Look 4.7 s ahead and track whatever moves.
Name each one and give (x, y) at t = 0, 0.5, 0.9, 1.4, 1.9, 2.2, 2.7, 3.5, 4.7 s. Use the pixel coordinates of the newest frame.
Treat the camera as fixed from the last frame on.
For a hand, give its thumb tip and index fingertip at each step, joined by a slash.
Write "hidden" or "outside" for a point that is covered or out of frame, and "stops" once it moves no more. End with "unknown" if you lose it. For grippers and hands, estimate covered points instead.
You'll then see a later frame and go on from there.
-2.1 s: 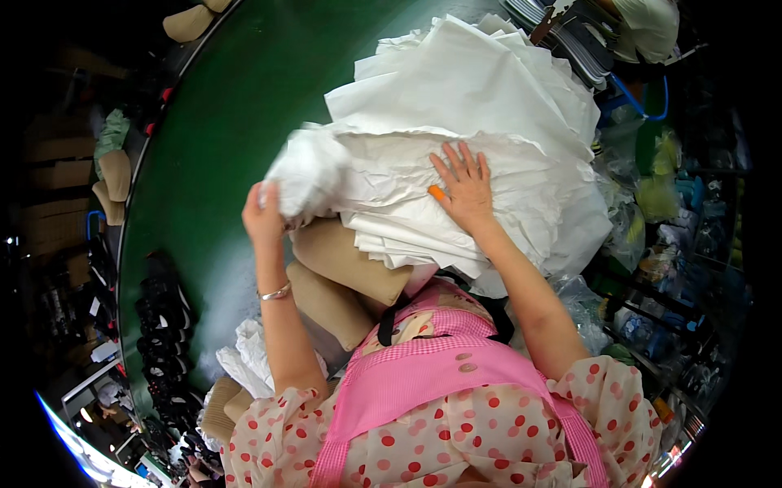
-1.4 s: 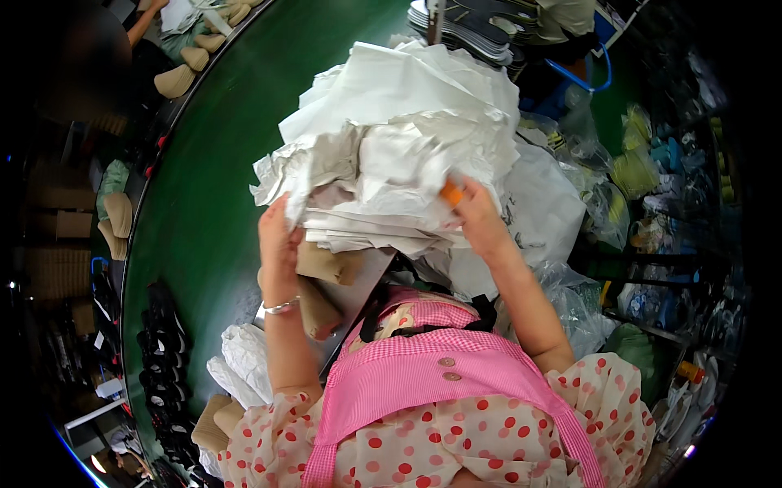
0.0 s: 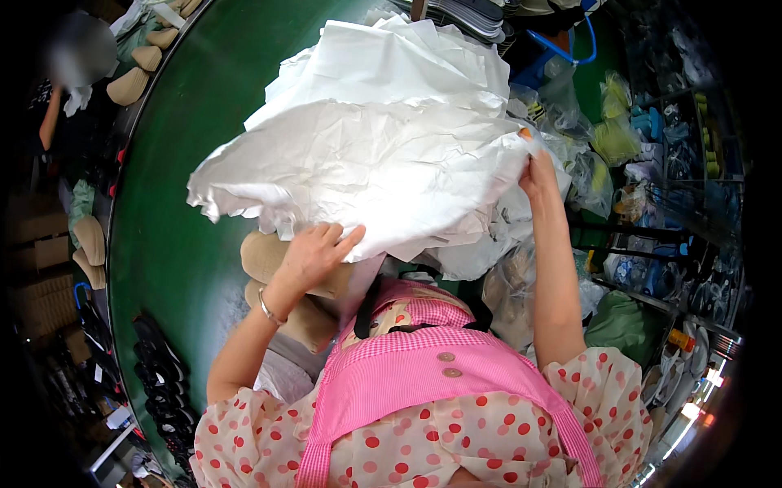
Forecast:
smaller crumpled white paper sheet: (391, 183) (391, 173) (385, 196) (352, 201) (341, 203) (339, 196) (386, 193) (390, 202) (393, 163)
left hand: (339, 251)/(359, 225) (373, 242)/(384, 210) (261, 237)/(285, 213) (249, 210)/(215, 178) (207, 206)/(194, 188) (276, 189)/(248, 139) (353, 177)/(354, 140) (364, 118)/(366, 90) (436, 260)/(445, 226)
right hand: (524, 135)/(513, 135) (432, 223)/(423, 164) (437, 238)/(423, 213) (377, 199)/(373, 161) (370, 191)/(365, 155) (368, 187)/(367, 153) (428, 185)/(421, 170) (441, 199)/(440, 187) (422, 97)/(420, 90)

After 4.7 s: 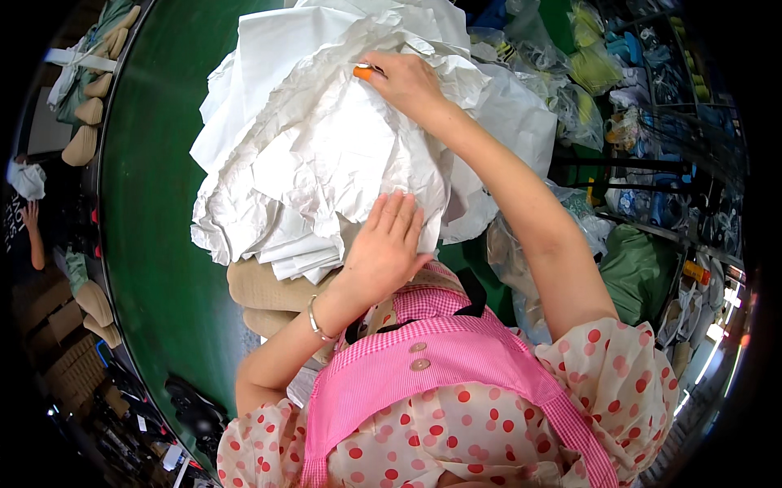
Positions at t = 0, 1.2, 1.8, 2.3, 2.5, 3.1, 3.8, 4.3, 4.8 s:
smaller crumpled white paper sheet: (354, 152) (358, 187) (362, 179) (369, 185) (371, 187) (352, 180) (352, 192) (383, 171) (381, 160)
left hand: (424, 251)/(426, 212) (363, 154)/(362, 116) (358, 154)/(358, 118) unknown
right hand: (368, 72)/(365, 64) (422, 216)/(413, 197) (393, 190)/(387, 154) (472, 140)/(476, 109) (435, 179)/(441, 148) (457, 134)/(461, 129) (458, 161)/(460, 161) (462, 170)/(450, 169) (459, 170)/(456, 163)

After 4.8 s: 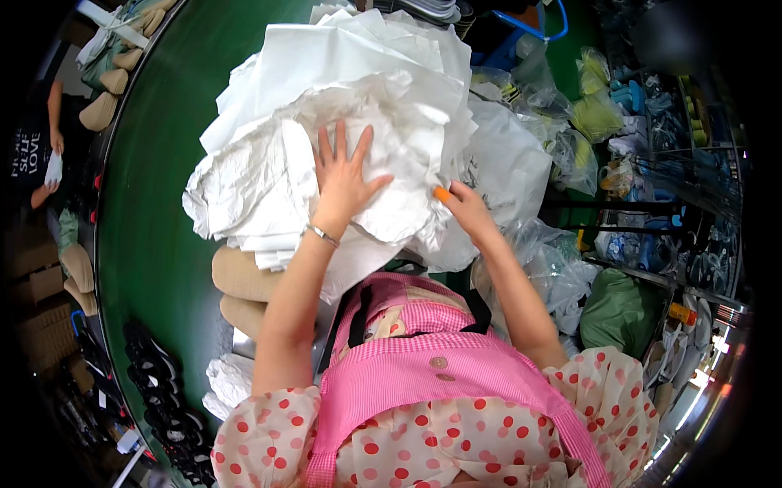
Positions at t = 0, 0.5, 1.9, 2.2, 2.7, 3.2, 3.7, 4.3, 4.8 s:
smaller crumpled white paper sheet: (373, 171) (355, 181) (365, 182) (361, 190) (404, 221) (446, 246) (349, 313) (116, 110) (374, 58)
long crumpled white paper sheet: (238, 185) (238, 185) (238, 185) (238, 185) (238, 185) (238, 185) (238, 185) (301, 226) (293, 251)
left hand: (390, 174)/(372, 126) (363, 186)/(355, 142) (313, 188)/(295, 192) (303, 184)/(294, 195) (375, 231)/(371, 242) (367, 241)/(264, 162) (242, 330)/(225, 303) (64, 191)/(68, 155) (280, 67)/(287, 64)
right hand: (444, 190)/(442, 183) (369, 149)/(373, 121) (388, 219)/(382, 191) (378, 246)/(377, 194) (414, 157)/(410, 148) (442, 233)/(419, 188) (437, 319)/(382, 258) (319, 273)/(296, 269) (311, 326)/(293, 325)

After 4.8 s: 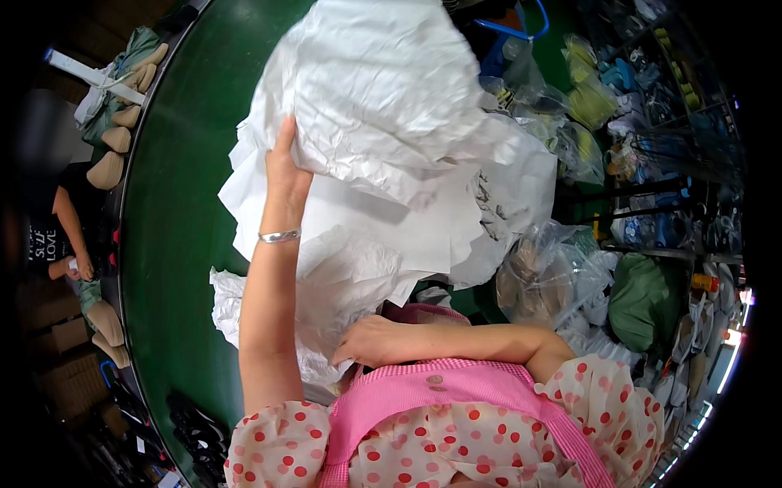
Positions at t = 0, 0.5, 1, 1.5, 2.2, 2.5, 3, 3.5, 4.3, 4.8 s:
smaller crumpled white paper sheet: (379, 98) (342, 131) stops
long crumpled white paper sheet: (330, 293) (321, 288) (355, 217) (330, 225) (208, 300) (215, 296) (233, 308) (218, 291) (228, 300) (229, 307)
left hand: (291, 118)/(295, 113) (256, 180)/(252, 183) (257, 311)/(226, 265) (197, 284)/(201, 272) (188, 395)/(196, 387) (204, 372)/(216, 373) (209, 377)/(205, 380) (233, 328)/(209, 312) (223, 365)/(203, 354) (211, 391)/(220, 390)
right hand: (355, 360)/(338, 361) (357, 343)/(336, 344) (397, 125)/(385, 119) (424, 16)/(421, 8) (133, 170)/(137, 149) (153, 223)/(144, 199) (226, 314)/(207, 310) (224, 275)/(203, 267) unknown

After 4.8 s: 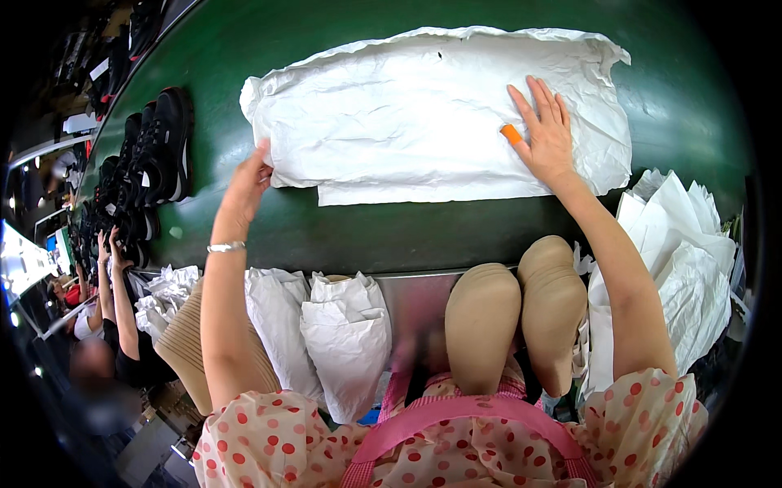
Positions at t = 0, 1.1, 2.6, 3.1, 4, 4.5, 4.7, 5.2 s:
long crumpled white paper sheet: (440, 120) (411, 123) (494, 186) (481, 159) (537, 113) (525, 120) (521, 118) (521, 144)
pair of black sneakers: (126, 189) (126, 189) (150, 160) (213, 123) (210, 129) stops
left hand: (264, 141)/(269, 146) (238, 188)/(215, 165) (151, 183)/(140, 180) (227, 154)/(213, 142) (519, 141)/(525, 100) (513, 141)/(519, 100) (519, 143)/(525, 102) (449, 102)/(438, 69)
right hand: (511, 127)/(515, 89) (502, 123)/(501, 86) (500, 120)/(504, 87) (481, 130)/(478, 93) (564, 96)/(571, 62) (525, 95)/(519, 72) (570, 53)/(577, 33) (556, 101)/(555, 72)

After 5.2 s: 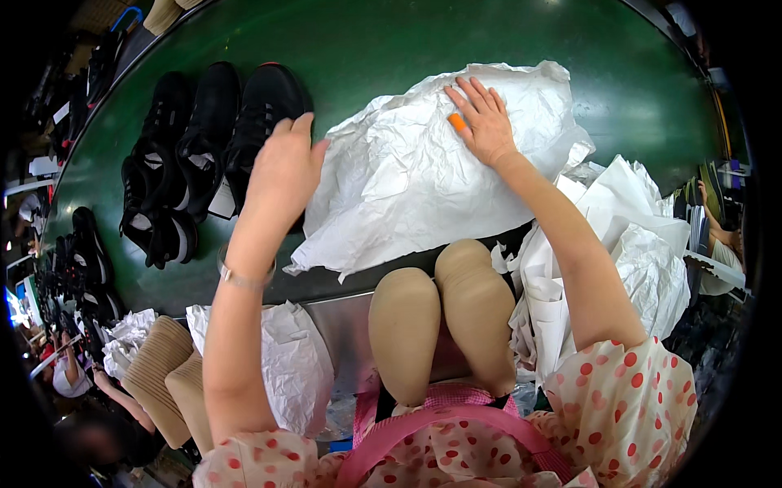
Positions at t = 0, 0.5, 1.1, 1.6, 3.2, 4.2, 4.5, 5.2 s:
long crumpled white paper sheet: (428, 165) (433, 174) (423, 173) (397, 164) (479, 114) (463, 130) (476, 126) (431, 134)
left hand: (334, 138)/(325, 110) (319, 127)/(314, 122) (282, 210)/(293, 180) (234, 190)/(242, 187) (476, 154)/(471, 110) (476, 88)/(484, 54) (468, 71)/(474, 33) (347, 89)/(332, 84)
right hand: (459, 117)/(454, 90) (478, 115)/(474, 88) (469, 113)/(464, 86) (462, 113)/(459, 85) (562, 90)/(564, 84) (506, 121)/(533, 107) (506, 120)/(536, 106) (487, 116)/(504, 113)

